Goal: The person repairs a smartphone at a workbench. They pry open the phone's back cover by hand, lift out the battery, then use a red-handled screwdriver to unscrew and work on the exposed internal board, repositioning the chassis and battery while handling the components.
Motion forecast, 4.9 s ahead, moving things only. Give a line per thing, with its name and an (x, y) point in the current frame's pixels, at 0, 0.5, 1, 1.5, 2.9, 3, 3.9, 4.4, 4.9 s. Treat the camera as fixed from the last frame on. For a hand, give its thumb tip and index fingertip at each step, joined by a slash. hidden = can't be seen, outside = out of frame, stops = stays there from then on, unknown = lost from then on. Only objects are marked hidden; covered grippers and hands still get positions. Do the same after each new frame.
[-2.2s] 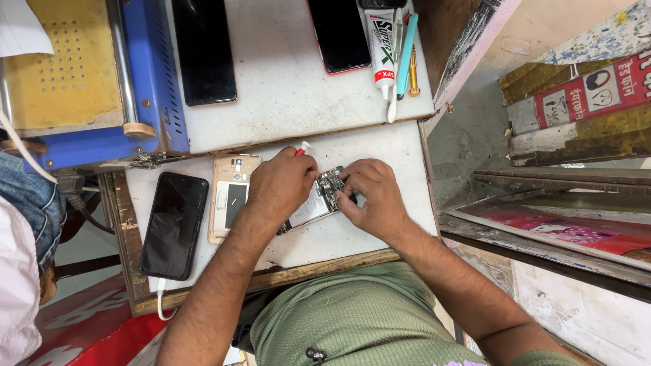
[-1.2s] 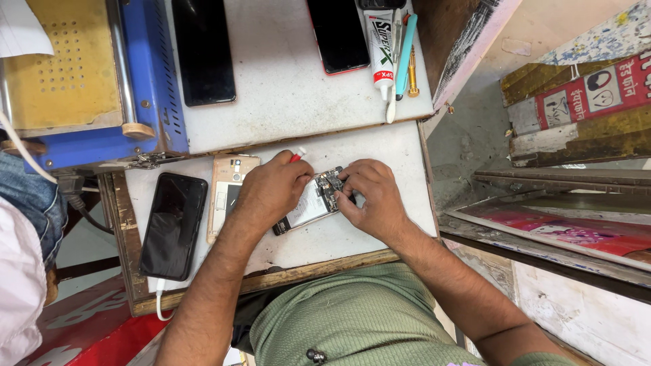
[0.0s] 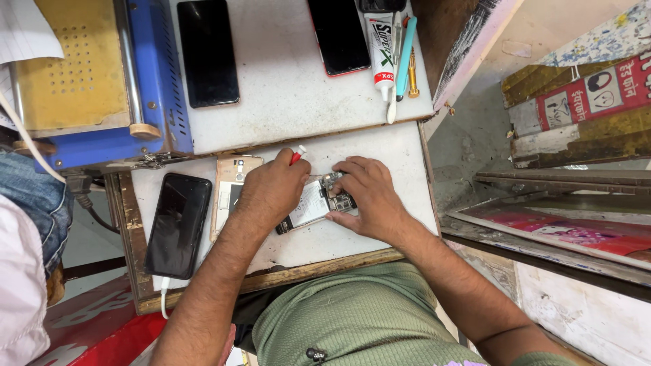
red-handled screwdriver: (296, 158) (307, 154) (287, 152) (229, 200) (310, 185) (311, 183) (299, 184) (289, 188) (175, 213)
small square metal phone part: hidden hidden hidden hidden hidden hidden hidden (305, 208) (230, 217)
left hand: (305, 179)/(303, 172) (313, 179)/(316, 171) (289, 166)/(284, 164) (248, 214)/(249, 199) (331, 200)/(324, 189) (331, 199)/(323, 190) (327, 197)/(322, 192) (322, 202)/(313, 200) (203, 220)/(201, 201)
right hand: (331, 219)/(338, 195) (333, 226)/(337, 197) (335, 228)/(332, 206) (329, 213)/(322, 187) (344, 198)/(339, 191) (344, 197)/(338, 188) (348, 194)/(341, 185) (357, 190)/(347, 180) (357, 219)/(344, 178)

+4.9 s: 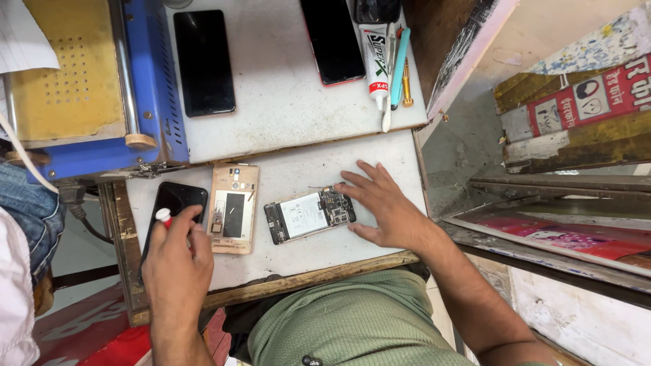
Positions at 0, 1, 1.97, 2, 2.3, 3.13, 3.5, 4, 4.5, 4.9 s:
opened smartphone chassis with battery: (309, 213) (329, 209) (336, 205) (335, 205) (333, 205) stops
red-handled screwdriver: (169, 223) (336, 174) hidden hidden hidden hidden hidden (341, 179) (348, 192) hidden
left hand: (198, 230)/(195, 211) (344, 178)/(339, 146) (351, 175)/(343, 164) (351, 175)/(344, 162) (354, 169)/(359, 144) (358, 173)/(361, 149) (364, 168)/(351, 139) (357, 180)/(340, 154) (361, 195)/(352, 172) (376, 203)/(387, 187)
right hand: (352, 227)/(338, 187) (358, 225)/(360, 162) (360, 225)/(369, 156) (360, 226)/(369, 156) (359, 223)/(369, 152) (360, 223)/(368, 152) (361, 210)/(362, 158) (368, 193)/(366, 183) (376, 183)/(373, 176) (384, 187)/(385, 179)

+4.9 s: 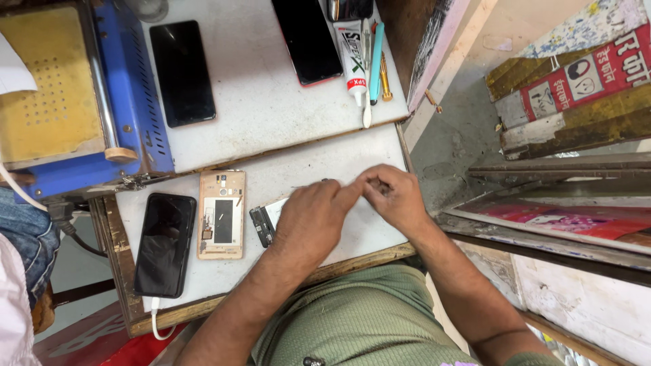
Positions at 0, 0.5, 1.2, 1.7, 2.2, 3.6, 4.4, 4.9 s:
left hand: (346, 203)/(356, 187) (345, 202)/(344, 188) (344, 207)/(352, 194) (347, 195)/(332, 183) (341, 205)/(326, 191) (340, 215)/(355, 202) (338, 215)/(348, 204) (337, 206)/(324, 187)
right hand: (360, 185)/(360, 177) (351, 207)/(354, 197) (355, 207)/(354, 195) (351, 206)/(350, 196) (354, 201)/(354, 193) (364, 199)/(354, 203) (356, 208)/(348, 207) (347, 218)/(340, 211)

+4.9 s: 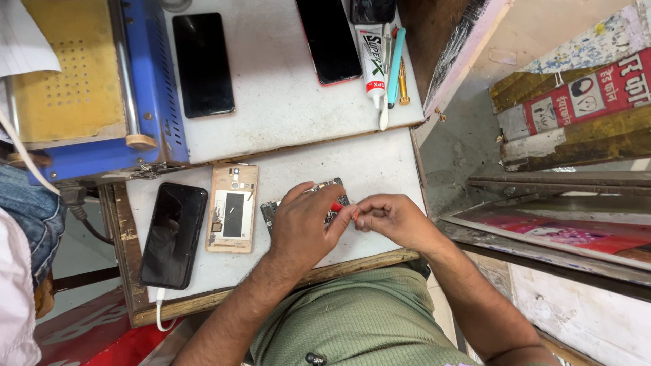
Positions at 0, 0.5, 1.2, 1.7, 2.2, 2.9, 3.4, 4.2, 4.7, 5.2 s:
red-handled screwdriver: (336, 207) (178, 254) (243, 249) hidden hidden (337, 226) stops
left hand: (353, 210)/(341, 190) (185, 244)/(158, 241) (251, 251)/(241, 223) (305, 235)/(282, 190) (306, 233)/(285, 195) (338, 233)/(333, 210) stops
right hand: (358, 222)/(351, 215) (276, 241)/(271, 235) (347, 213)/(325, 165) (348, 226)/(336, 174) (349, 224)/(338, 178) (351, 221)/(335, 177) (357, 213)/(347, 187) (338, 190)/(339, 172) (344, 182)/(345, 175) (371, 192)/(370, 189)

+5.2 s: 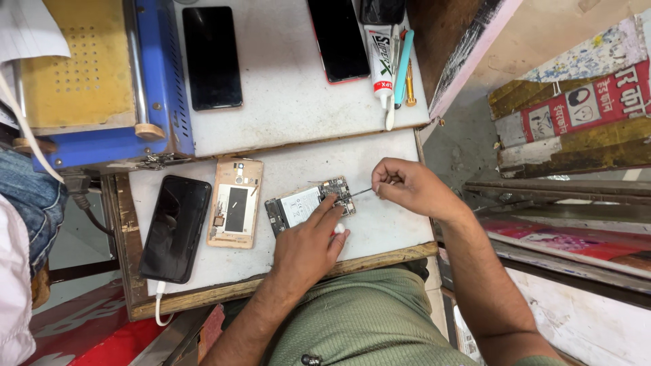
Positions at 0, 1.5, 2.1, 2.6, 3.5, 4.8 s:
opened smartphone chassis with battery: (309, 206) (338, 192) stops
red-handled screwdriver: (339, 229) (275, 189) hidden hidden hidden (262, 186)
black plastic board cover strip: (361, 191) (213, 229) stops
left hand: (347, 232)/(339, 207) (288, 188)/(269, 166) (305, 182)/(306, 164) (302, 179)/(305, 159) (303, 176)/(291, 162) (277, 186)/(257, 164)
right hand: (376, 191)/(375, 189) (314, 243)/(304, 211) (314, 239)/(306, 207) (315, 241)/(305, 209) (323, 230)/(324, 225) (319, 215)/(315, 206)

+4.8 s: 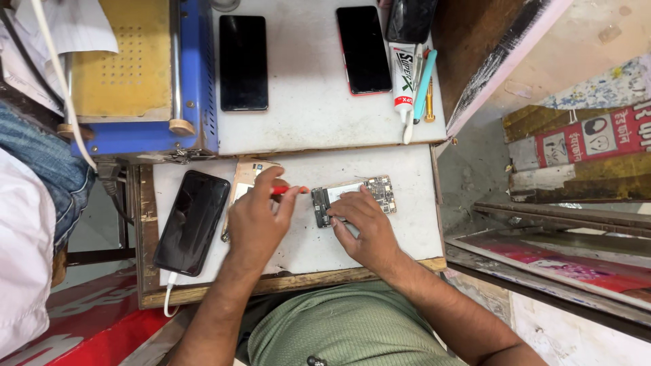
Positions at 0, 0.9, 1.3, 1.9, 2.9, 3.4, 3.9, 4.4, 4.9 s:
opened smartphone chassis with battery: (353, 201) (351, 202) (351, 203) (339, 206) stops
red-handled screwdriver: (282, 190) (214, 208) (225, 186) (269, 200) (307, 213) (297, 211) (287, 209) (277, 207) (219, 207)
left hand: (296, 191)/(279, 169) (226, 209)/(206, 191) (236, 186)/(232, 183) (280, 202)/(259, 183) (314, 217)/(305, 205) (316, 213)/(319, 197) (318, 214)/(318, 194) (293, 210)/(271, 178) (227, 209)/(219, 198)
right hand: (334, 223)/(330, 214) (342, 219)/(335, 215) (377, 212)/(377, 196) (385, 205)/(382, 186) (381, 206)/(376, 189) (381, 208)/(377, 192) (379, 207)/(372, 192) (377, 205)/(370, 191) (378, 206)/(375, 187)

